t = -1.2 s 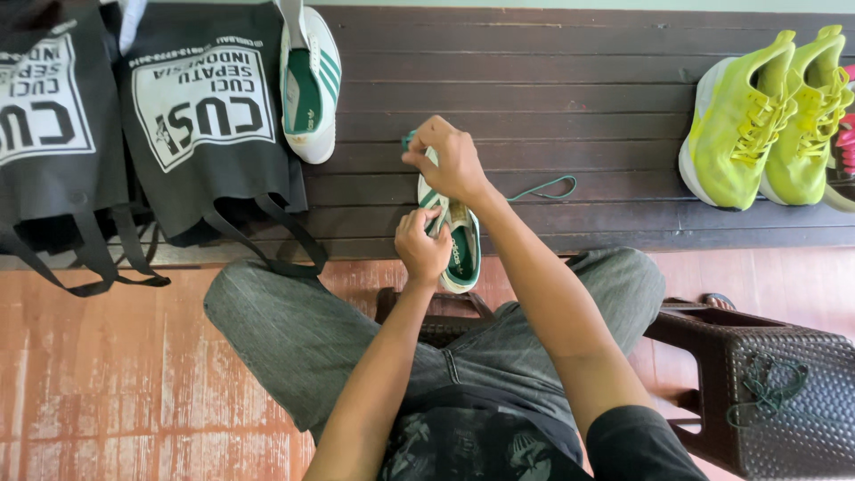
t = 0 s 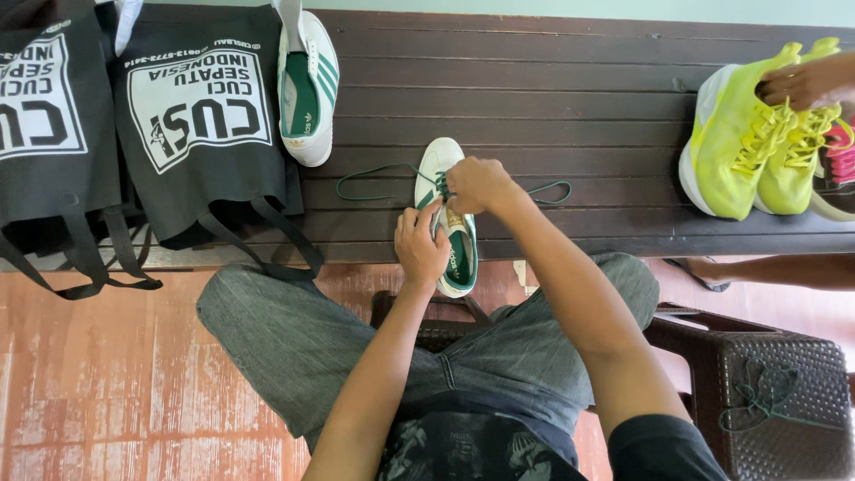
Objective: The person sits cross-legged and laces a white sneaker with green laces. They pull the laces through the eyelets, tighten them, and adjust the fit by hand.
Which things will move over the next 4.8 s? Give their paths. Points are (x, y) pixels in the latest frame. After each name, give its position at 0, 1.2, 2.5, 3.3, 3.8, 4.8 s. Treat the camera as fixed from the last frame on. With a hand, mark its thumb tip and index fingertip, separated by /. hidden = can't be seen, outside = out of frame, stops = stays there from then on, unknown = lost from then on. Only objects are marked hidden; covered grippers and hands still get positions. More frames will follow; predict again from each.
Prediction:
green shoelace: (438, 184) (499, 169) (502, 163) (458, 191) (500, 167) (497, 159)
right hand: (454, 201)/(458, 195) (561, 104)/(548, 110) (434, 194)/(446, 194) (432, 177)/(445, 189) (426, 197)/(440, 195) (447, 192)/(445, 188)

